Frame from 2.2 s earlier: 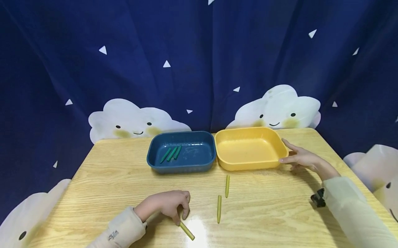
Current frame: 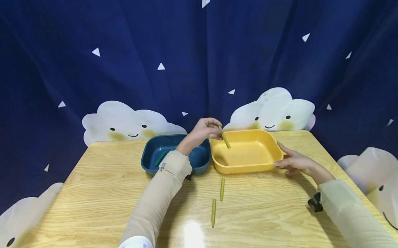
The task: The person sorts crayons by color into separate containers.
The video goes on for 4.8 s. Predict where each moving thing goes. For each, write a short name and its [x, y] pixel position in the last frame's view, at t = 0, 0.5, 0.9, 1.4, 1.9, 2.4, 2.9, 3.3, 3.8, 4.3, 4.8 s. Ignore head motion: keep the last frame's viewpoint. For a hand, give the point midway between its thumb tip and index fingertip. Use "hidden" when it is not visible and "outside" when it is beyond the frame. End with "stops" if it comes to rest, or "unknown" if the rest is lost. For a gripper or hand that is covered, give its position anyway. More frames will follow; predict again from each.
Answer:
yellow crayon: [225, 139] [235, 133] [241, 131] [247, 143] [252, 156] stops
left hand: [224, 129] [237, 123] [247, 124] [252, 136] [253, 134] [255, 133] [247, 147] [234, 165] [220, 186] [215, 204] [211, 207]

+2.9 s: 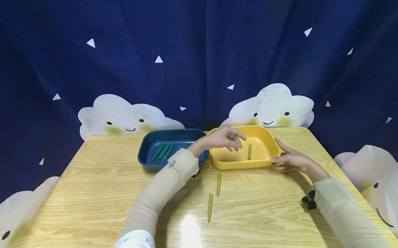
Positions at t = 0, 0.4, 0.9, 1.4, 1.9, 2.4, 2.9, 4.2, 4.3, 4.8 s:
yellow crayon: [210, 207] [210, 207] [210, 207] [210, 207] [212, 209] [212, 199] [222, 171] [237, 127] [238, 127] [240, 136]
left hand: [245, 143] [232, 162] [217, 182] [212, 200] [208, 202] [211, 191] [221, 165] [241, 117] [243, 118] [246, 130]

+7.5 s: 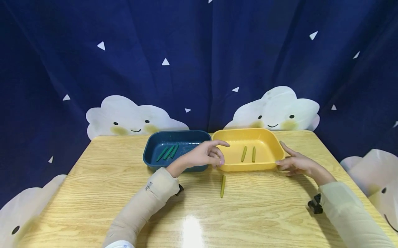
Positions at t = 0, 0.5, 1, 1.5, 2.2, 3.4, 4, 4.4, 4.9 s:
yellow crayon: [223, 186] [223, 186] [223, 186] [223, 186] [218, 200] [226, 192] [230, 158] [236, 148] [238, 138]
left hand: [228, 154] [224, 173] [225, 185] [226, 182] [218, 193] [226, 182] [229, 151] [235, 137] [242, 129]

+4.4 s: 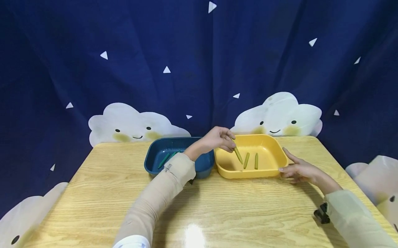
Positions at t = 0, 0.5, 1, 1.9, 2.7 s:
yellow crayon: [238, 154] [239, 144] [246, 141] [245, 148] [235, 156]
left hand: [236, 143] [244, 134] [252, 133] [250, 141] [253, 132]

